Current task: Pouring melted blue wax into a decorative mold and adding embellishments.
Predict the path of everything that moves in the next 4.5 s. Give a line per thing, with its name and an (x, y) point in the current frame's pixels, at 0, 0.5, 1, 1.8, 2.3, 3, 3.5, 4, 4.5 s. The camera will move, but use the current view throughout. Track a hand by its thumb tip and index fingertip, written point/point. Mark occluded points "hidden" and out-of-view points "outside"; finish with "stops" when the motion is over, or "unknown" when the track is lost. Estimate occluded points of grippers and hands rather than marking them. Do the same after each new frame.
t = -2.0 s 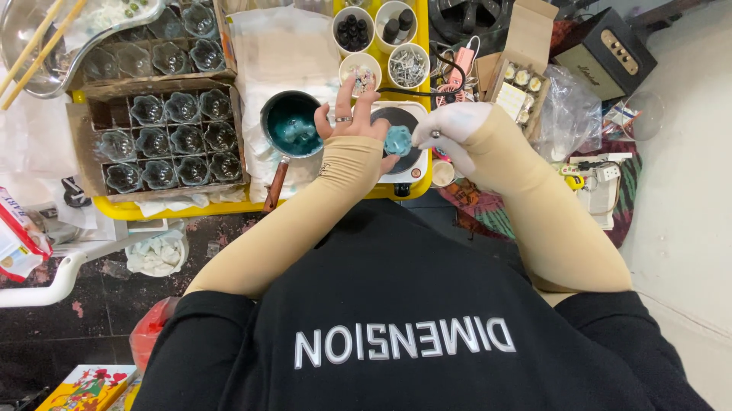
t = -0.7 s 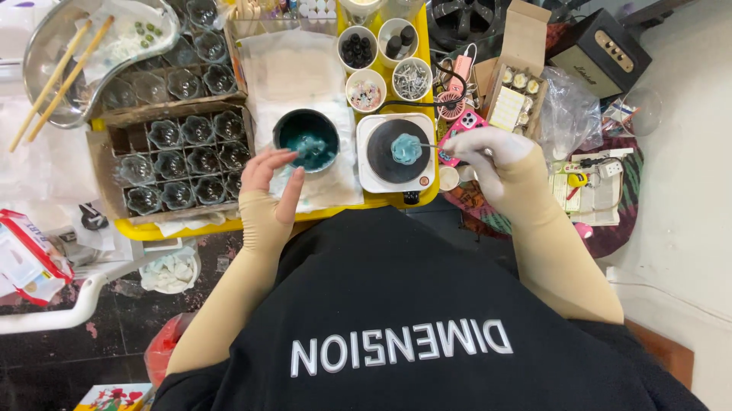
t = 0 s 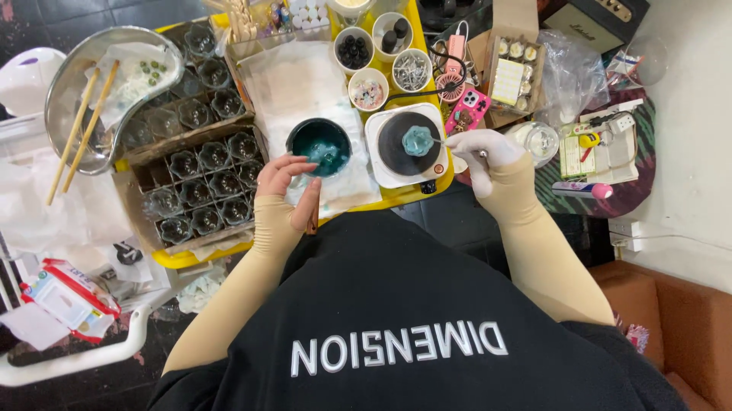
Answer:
thin metal stirring spoon: (448, 144) (424, 155) (420, 156) (409, 147) (416, 145) (403, 144) (406, 143) (401, 145) (409, 147)
right hand: (462, 151)/(458, 147) (443, 160)/(440, 157) (432, 165)/(428, 166) (419, 153)/(419, 152) (423, 148)/(424, 147) (406, 144)/(409, 139) (407, 147)/(405, 142) (408, 145)/(407, 140) (414, 148)/(411, 142)

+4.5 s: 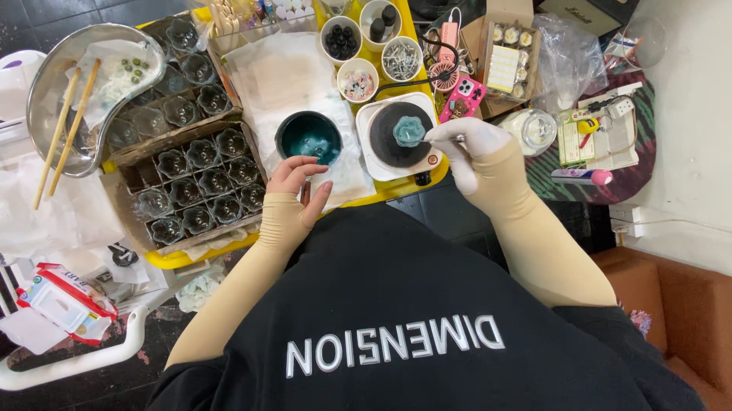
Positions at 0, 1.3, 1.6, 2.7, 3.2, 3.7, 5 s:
thin metal stirring spoon: (432, 139) (442, 135) (440, 131) (444, 130) (434, 132) (433, 132) (427, 146)
right hand: (437, 141)/(435, 134) (455, 128)/(451, 123) (452, 128)/(446, 123) (463, 122)/(457, 117) (448, 129)/(445, 126) (460, 133)/(439, 131) (446, 155)/(436, 150)

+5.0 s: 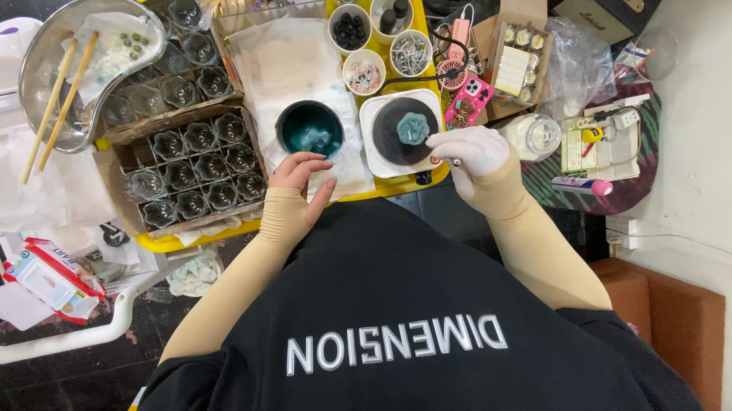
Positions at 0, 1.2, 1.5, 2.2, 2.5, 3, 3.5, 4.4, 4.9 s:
flower-shaped glass cup with blue wax: (413, 128) (399, 133) (392, 136) (314, 170) (290, 178) (289, 186) (288, 180) (301, 181) (336, 188)
thin metal stirring spoon: (431, 145) (432, 140) (434, 143) (323, 196) (305, 206) (311, 197) (329, 201) (335, 216) (376, 188)
left hand: (332, 182)/(329, 166) (395, 159)/(396, 117) (385, 159)/(388, 125) (339, 185)/(313, 152) (325, 184)/(292, 161) (322, 193)/(296, 165) (321, 186)/(291, 162) (329, 187)/(299, 164) (349, 205)/(337, 170)
right hand: (449, 156)/(439, 150) (441, 145)/(446, 144) (448, 149)/(451, 148) (354, 207)/(332, 211) (336, 224)/(320, 228) (347, 196)/(327, 209) (363, 212)/(346, 217) (373, 252)/(361, 249) (408, 189)/(409, 198)

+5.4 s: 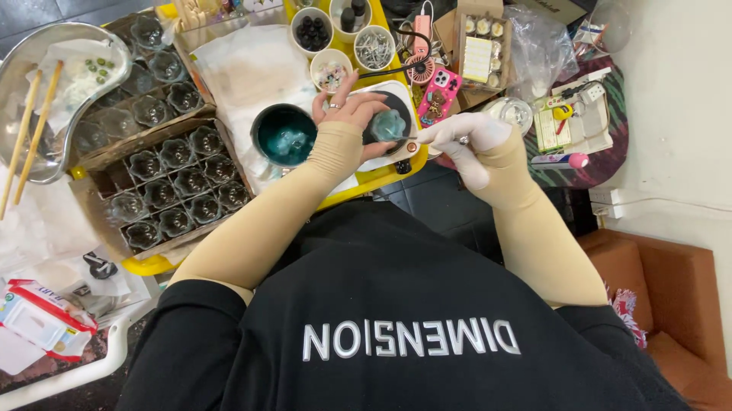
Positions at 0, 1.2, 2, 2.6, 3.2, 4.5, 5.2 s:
flower-shaped glass cup with blue wax: (388, 126) (377, 88) stops
thin metal stirring spoon: (420, 138) (404, 88) (398, 97) (381, 98) (374, 120) (413, 94) (378, 116)
left hand: (389, 150)/(384, 114) (306, 173)/(287, 154) (292, 176)/(279, 158) (288, 174)/(277, 156) (283, 172)/(273, 156) (282, 170)/(272, 155) (279, 178)/(267, 160)
right hand: (443, 140)/(443, 141) (418, 86)/(412, 81) (411, 97)/(407, 98) (397, 101)/(394, 93) (387, 125)/(381, 120) (435, 96)/(445, 89) (426, 123)/(434, 124)

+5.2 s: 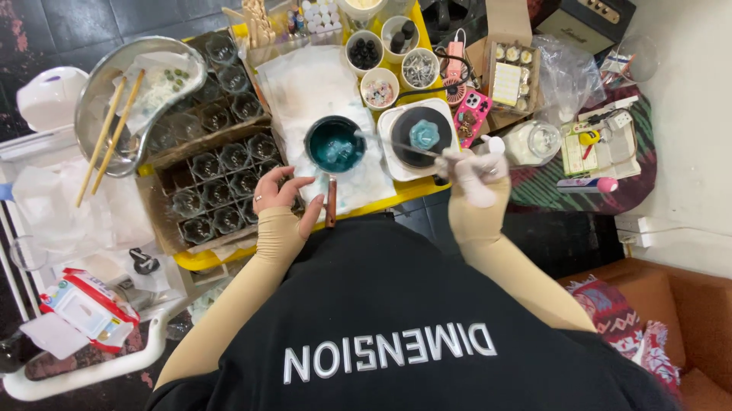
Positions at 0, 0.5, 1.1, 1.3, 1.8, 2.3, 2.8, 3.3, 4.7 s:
thin metal stirring spoon: (419, 150) (390, 170) (412, 176) (416, 166) (372, 175) (379, 196) (386, 178) (368, 175) (369, 180)
left hand: (321, 200)/(311, 183) (305, 206)/(301, 190) (299, 208)/(296, 193) (298, 208)/(295, 192) (298, 209)/(294, 194) (297, 210)/(293, 193) stops
right hand: (465, 159)/(473, 160) (424, 184)/(422, 186) (446, 187)/(450, 189) (449, 190)/(454, 192) (383, 213)/(380, 210) (395, 234)/(395, 231) (404, 211)/(397, 206) (382, 192)/(386, 191) (375, 191)/(377, 189)

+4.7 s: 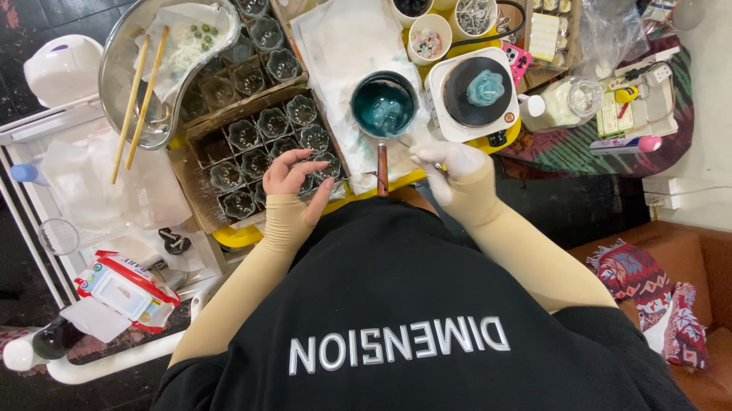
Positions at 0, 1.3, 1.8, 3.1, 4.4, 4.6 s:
thin metal stirring spoon: (412, 147) (420, 124) (419, 125) (428, 122) (462, 136) (412, 136)
right hand: (418, 159)/(422, 157) (429, 129)/(433, 128) (426, 132)/(428, 131) (438, 125)/(443, 122) (500, 142)/(508, 143) (440, 164)/(433, 158)

